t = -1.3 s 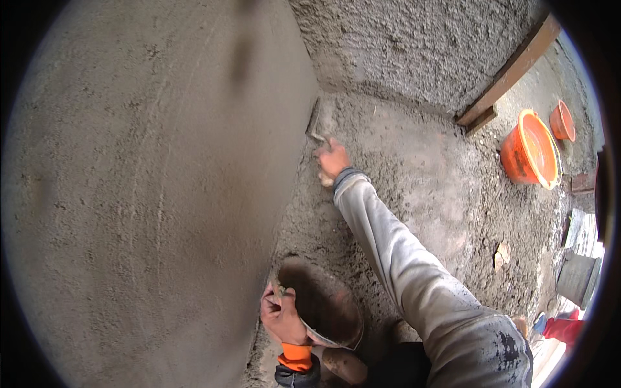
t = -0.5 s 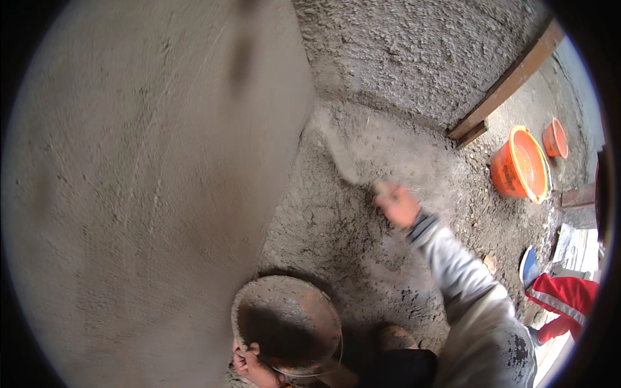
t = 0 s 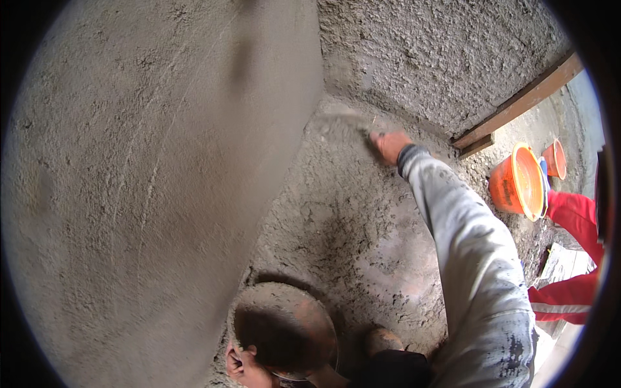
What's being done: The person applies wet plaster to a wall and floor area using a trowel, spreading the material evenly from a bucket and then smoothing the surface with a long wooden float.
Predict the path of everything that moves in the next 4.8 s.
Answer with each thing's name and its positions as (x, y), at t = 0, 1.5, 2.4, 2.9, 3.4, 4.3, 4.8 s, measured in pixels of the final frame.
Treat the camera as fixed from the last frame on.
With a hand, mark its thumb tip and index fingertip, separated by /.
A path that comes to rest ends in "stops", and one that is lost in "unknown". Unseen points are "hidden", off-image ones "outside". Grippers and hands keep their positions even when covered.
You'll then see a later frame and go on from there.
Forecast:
small pointed trowel with wooden handle: (353, 124) (310, 286) (411, 219) (351, 200) (350, 202) (432, 185) (449, 234)
mortar-caked bucket with wire handle: (283, 330) (282, 329) (282, 340) (280, 340) (280, 339) (281, 340) (276, 354)
left hand: (250, 350)/(247, 342) (260, 325)/(245, 318) (271, 324)/(255, 318) (264, 321)/(247, 316) (263, 320)/(248, 317) (270, 325)/(247, 319) (287, 337)/(264, 332)
right hand: (384, 155)/(374, 136) (364, 285)/(354, 272) (404, 245)/(403, 234) (357, 243)/(356, 232) (357, 243)/(359, 234) (425, 220)/(425, 214) (431, 259)/(434, 256)

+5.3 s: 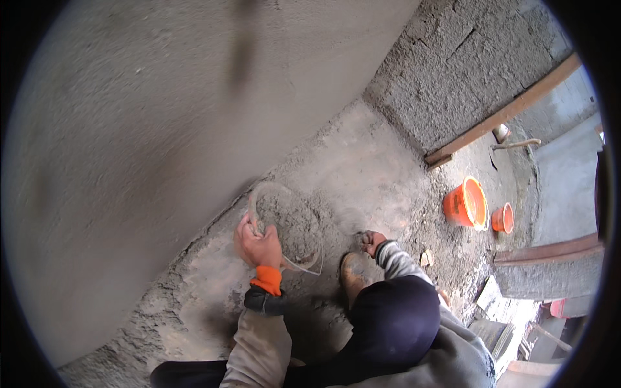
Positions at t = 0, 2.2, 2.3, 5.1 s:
small pointed trowel with wooden handle: (360, 260) (302, 213) (302, 212) (183, 262)
mortar-caked bucket with wire handle: (281, 228) (210, 302) (210, 302) (196, 276)
left hand: (268, 225)/(250, 216) (194, 333)/(195, 334) (194, 333)/(195, 334) outside
right hand: (368, 237)/(371, 230) (309, 232)/(309, 231) (306, 232)/(306, 230) (202, 236)/(195, 224)

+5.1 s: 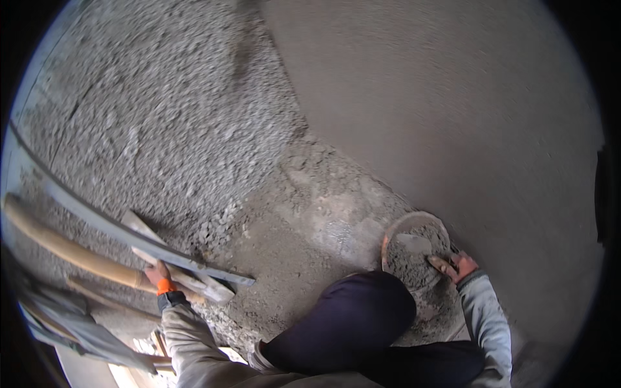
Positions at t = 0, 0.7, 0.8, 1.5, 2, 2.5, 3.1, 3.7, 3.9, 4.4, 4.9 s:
small pointed trowel with wooden handle: (422, 250) (418, 260) (417, 261) (413, 271) stops
long plastering float: (180, 260) (501, 37) (549, 217) (510, 325) (506, 303) (497, 295) (574, 282) hidden hidden hidden (567, 323)
left hand: (155, 265)/(152, 273) (445, 271)/(405, 110) (494, 300)/(536, 251) (536, 220)/(530, 209) (357, 153)/(349, 142) (372, 160)/(360, 154) (378, 173)/(364, 176) (354, 168)/(342, 175) (350, 156)/(346, 161) (340, 152)/(339, 154) (327, 148)/(327, 149)
right hand: (444, 265)/(449, 254) (501, 322)/(523, 309) (497, 335)/(536, 324) (503, 323)/(497, 323) (499, 302)/(496, 313) (492, 300)/(491, 309) (543, 286)/(551, 305) unknown

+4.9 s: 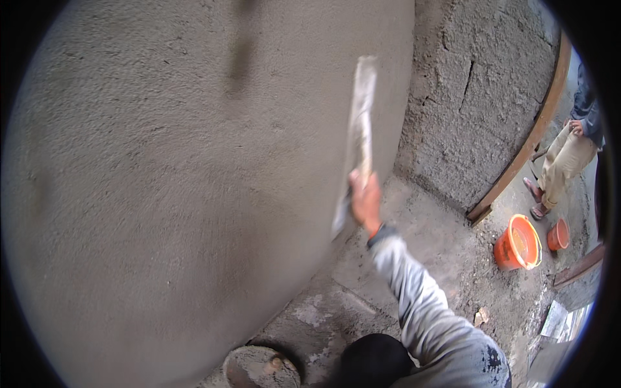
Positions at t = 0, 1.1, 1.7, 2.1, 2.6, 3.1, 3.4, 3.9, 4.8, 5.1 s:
long plastering float: (357, 148) (180, 290) (267, 227) (289, 231) (316, 232) (313, 173) (291, 242) (176, 367) (294, 319) (354, 328)
left hand: outside outside outside outside outside outside outside outside outside (336, 341)/(338, 337)
right hand: (354, 171)/(362, 176) (226, 310)/(232, 287) (282, 230)/(284, 230) (309, 209)/(301, 209) (336, 208)/(328, 207) (327, 164)/(321, 163) (308, 228)/(304, 225) (187, 369)/(185, 362) (309, 334)/(311, 327) (340, 349)/(347, 342)

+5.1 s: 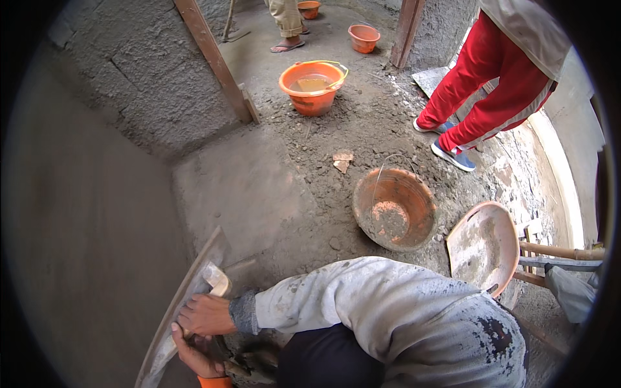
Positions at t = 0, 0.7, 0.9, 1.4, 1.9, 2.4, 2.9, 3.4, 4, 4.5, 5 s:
long plastering float: (182, 308) (178, 332) (181, 326) (170, 336) (159, 338) (150, 354) (149, 366) (150, 385) (153, 387) outside (167, 387)
large orange water bucket with yellow handle: (312, 87) (312, 87) (313, 85) (320, 102) (313, 132) (313, 137) stops
left hand: (172, 328)/(184, 322) (170, 335)/(175, 340) (167, 334)/(171, 339) (166, 341)/(165, 340) (167, 338)/(163, 337) (178, 338)/(174, 337) (174, 347)/(172, 345) (170, 363)/(169, 362) (174, 368)/(175, 368) (172, 382)/(176, 383) (172, 387)/outside
right hand: (197, 327)/(194, 319) (321, 103)/(317, 92) (317, 99)/(316, 95) (321, 121)/(321, 122) (325, 163)/(324, 160) (323, 148)/(324, 149) (202, 176)/(186, 178) (318, 124)/(317, 131) (272, 121)/(268, 119) (266, 112)/(273, 118) (268, 98)/(264, 93)

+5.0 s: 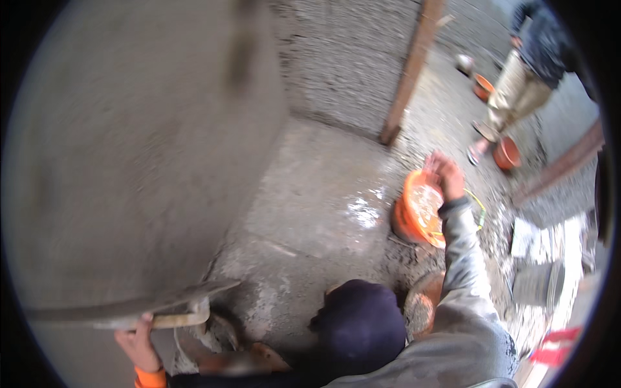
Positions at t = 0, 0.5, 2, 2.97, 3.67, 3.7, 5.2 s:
long plastering float: (136, 308) (156, 281) (125, 296) (160, 154) (168, 146) (162, 124) (229, 1)
left hand: (142, 313)/(143, 317) (161, 291)/(150, 284) (167, 301)/(166, 300) (195, 240)/(198, 234) (127, 326)/(135, 328) (127, 326)/(135, 328) (115, 322)/(120, 321)
right hand: (438, 161)/(436, 151) outside (435, 188)/(432, 188) (208, 235)/(212, 202) (172, 174)/(181, 157) (172, 169)/(180, 151) (230, 1)/(245, 6)

